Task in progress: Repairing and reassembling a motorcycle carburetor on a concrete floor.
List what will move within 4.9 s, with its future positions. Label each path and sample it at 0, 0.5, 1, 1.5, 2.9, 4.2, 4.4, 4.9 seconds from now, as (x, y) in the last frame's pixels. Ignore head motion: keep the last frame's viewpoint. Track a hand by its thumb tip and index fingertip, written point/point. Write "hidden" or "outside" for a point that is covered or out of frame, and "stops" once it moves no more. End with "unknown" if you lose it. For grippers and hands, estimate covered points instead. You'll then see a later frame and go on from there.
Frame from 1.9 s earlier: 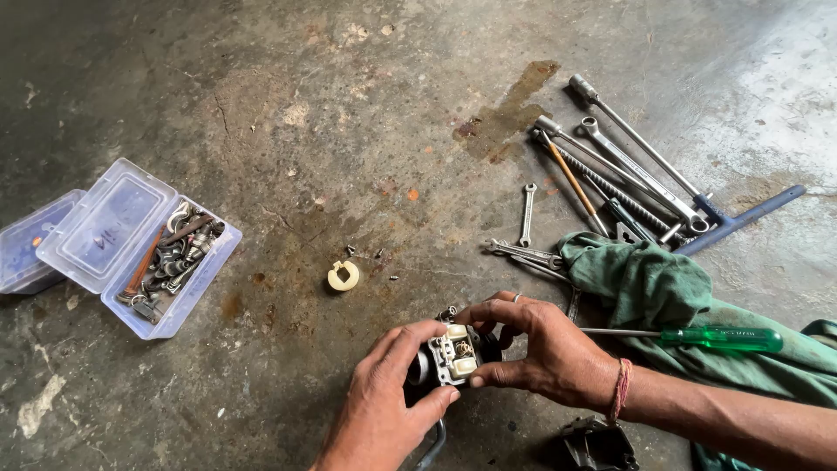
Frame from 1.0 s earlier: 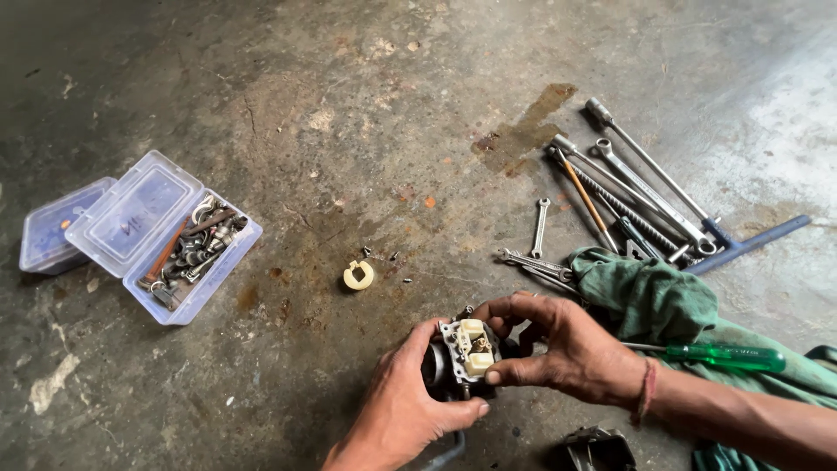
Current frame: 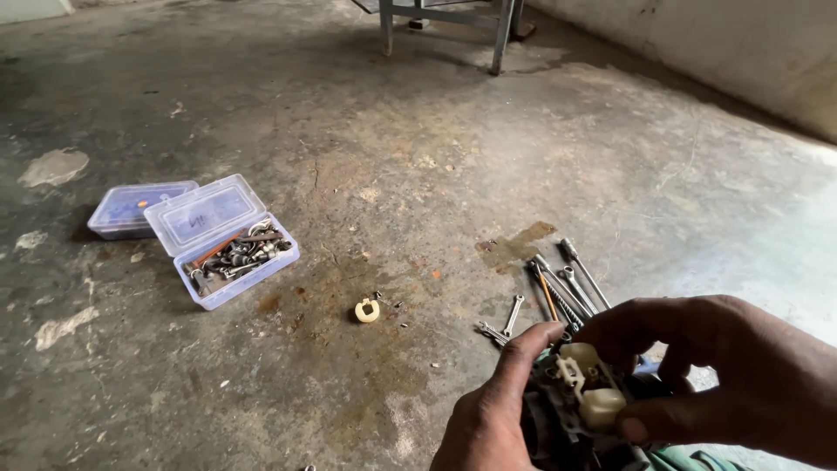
carburetor with cream floats and hose: (583, 403) (592, 419) (581, 421) (577, 415) (554, 416) (549, 423) (550, 421) (550, 429)
left hand: (561, 432)/(546, 320) (592, 453)/(558, 322) (559, 432)/(549, 328) (569, 442)/(540, 356) (535, 420)/(533, 380) (537, 423)/(538, 391) (541, 438)/(524, 371) (519, 423)/(521, 384)
right hand: (613, 434)/(576, 348) (621, 444)/(590, 358) (609, 452)/(565, 363) (605, 445)/(568, 364) (565, 434)/(554, 374) (561, 446)/(545, 386) (565, 443)/(543, 387) (568, 451)/(547, 396)

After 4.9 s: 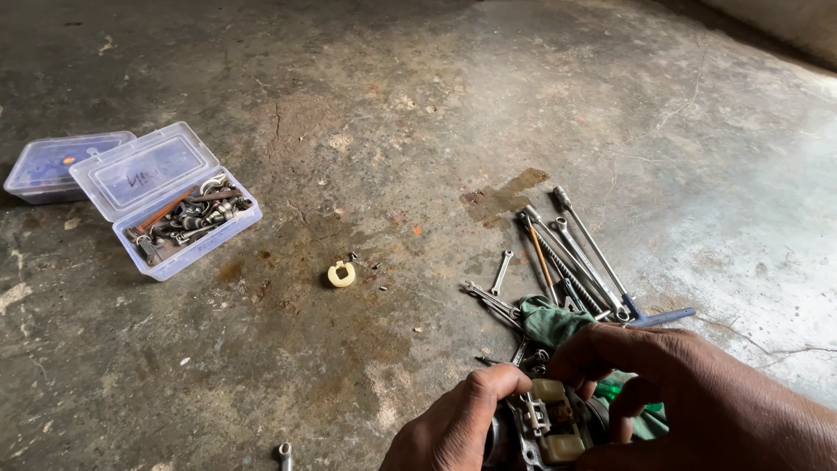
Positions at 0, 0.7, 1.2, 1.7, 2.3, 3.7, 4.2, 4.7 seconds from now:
carburetor with cream floats and hose: (545, 425) (543, 426) (540, 423) (528, 419) (521, 426) hidden (451, 372) (438, 385)
left hand: (510, 418)/(512, 372) (541, 442)/(529, 386) (533, 438)/(529, 396) (499, 435)/(500, 363) (498, 443)/(486, 401) unknown
right hand: (567, 454)/(541, 385) (567, 454)/(537, 380) (569, 457)/(533, 378) (575, 468)/(535, 364) outside/(533, 373) (503, 308)/(492, 298) (531, 345)/(518, 322) (525, 321)/(508, 303)

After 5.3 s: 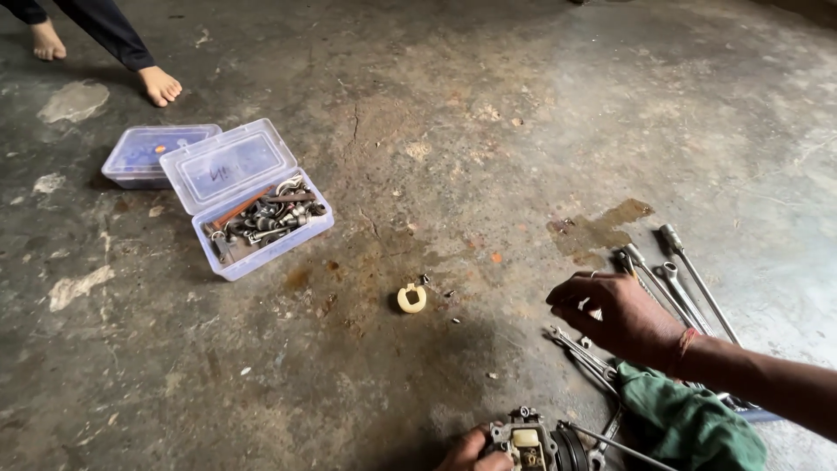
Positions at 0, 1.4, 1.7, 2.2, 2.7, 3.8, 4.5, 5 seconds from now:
carburetor with cream floats and hose: (531, 446) (518, 435) (520, 433) (518, 433) (517, 435) (511, 438) (499, 441) (513, 470)
green cloth rag: (687, 421) (687, 421) (687, 421) outside outside outside stops
green-handled screwdriver: (647, 459) (647, 459) (647, 459) (699, 445) (720, 422) (661, 368) stops
left hand: (491, 443)/(489, 425) outside/(491, 431) outside/(491, 432) outside/(490, 431) outside/(489, 432) outside/(483, 437) outside/(469, 438) outside/(489, 463)
right hand: (555, 315)/(547, 301) (699, 327)/(670, 307) (670, 430)/(654, 392) (704, 467)/(673, 420) (717, 431)/(700, 390) (649, 466)/(610, 426) (632, 420)/(611, 390) (584, 427)/(565, 406)

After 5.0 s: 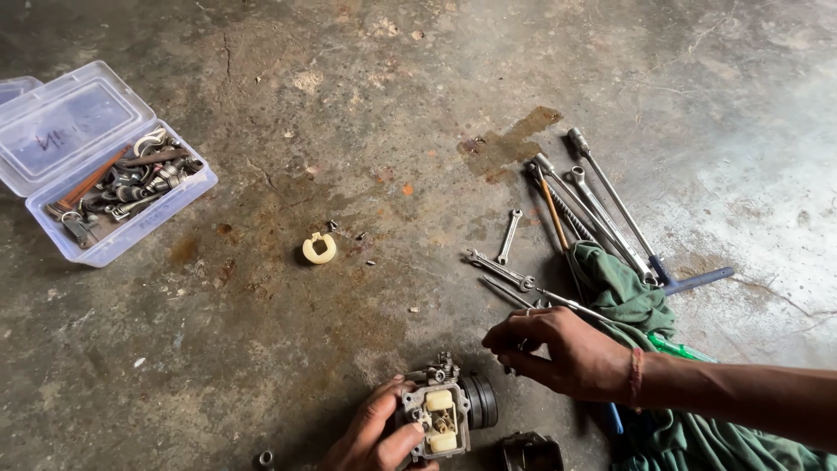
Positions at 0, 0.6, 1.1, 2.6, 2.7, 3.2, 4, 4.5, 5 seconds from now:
carburetor with cream floats and hose: (441, 417) (424, 397) (426, 396) (445, 315) (446, 314) (443, 316) stops
left hand: (440, 460)/(414, 418) (425, 447)/(394, 402) (426, 451)/(395, 402) (446, 369)/(421, 314) (446, 368)/(421, 314) (444, 370)/(420, 316) (443, 374)/(418, 319) stops
right hand: (505, 363)/(487, 345) (562, 316)/(548, 302) (572, 314)/(557, 299) (507, 377)/(487, 292) (507, 379)/(486, 295) (545, 363)/(521, 314) (554, 383)/(525, 345) stops

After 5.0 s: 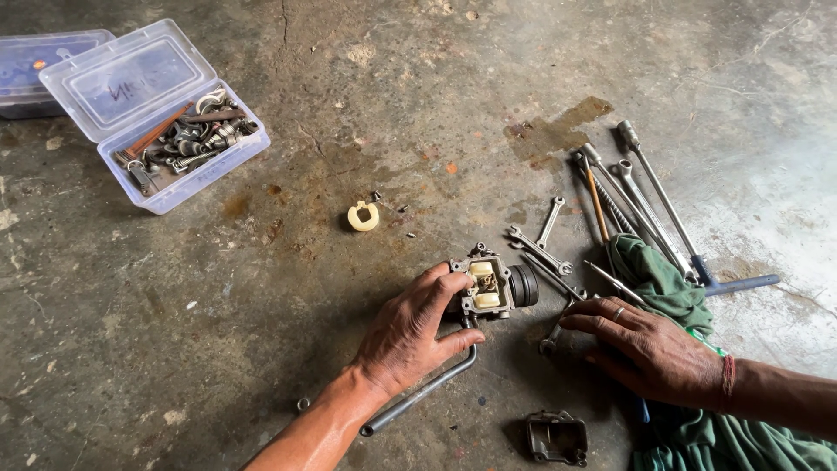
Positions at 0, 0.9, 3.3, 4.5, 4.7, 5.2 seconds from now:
right hand: (588, 361)/(562, 324) (591, 363)/(565, 327) (691, 242)/(695, 197) (581, 306)/(566, 263) stops

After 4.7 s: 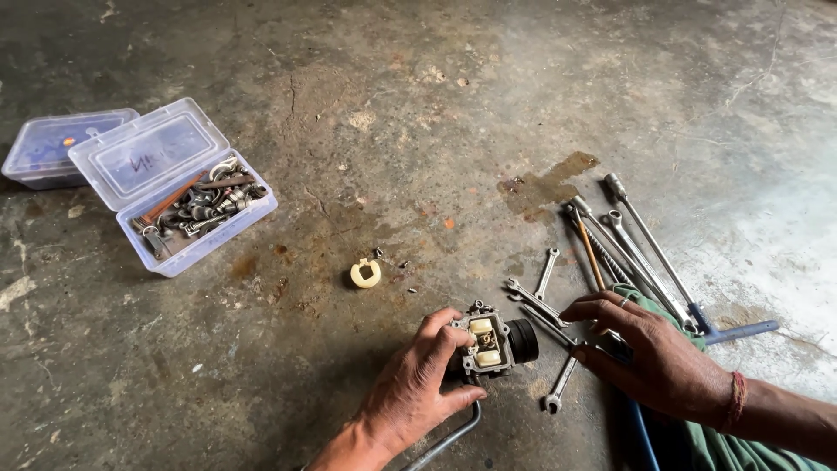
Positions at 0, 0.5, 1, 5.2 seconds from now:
carburetor with cream floats and hose: (485, 343) (483, 344) (483, 338) (388, 391)
left hand: (484, 401)/(464, 340) (487, 402)/(460, 333) (452, 364)/(426, 337) (373, 374)/(376, 374)
right hand: (577, 357)/(561, 315) (578, 362)/(564, 320) (636, 400)/(624, 377) (551, 320)/(559, 308)

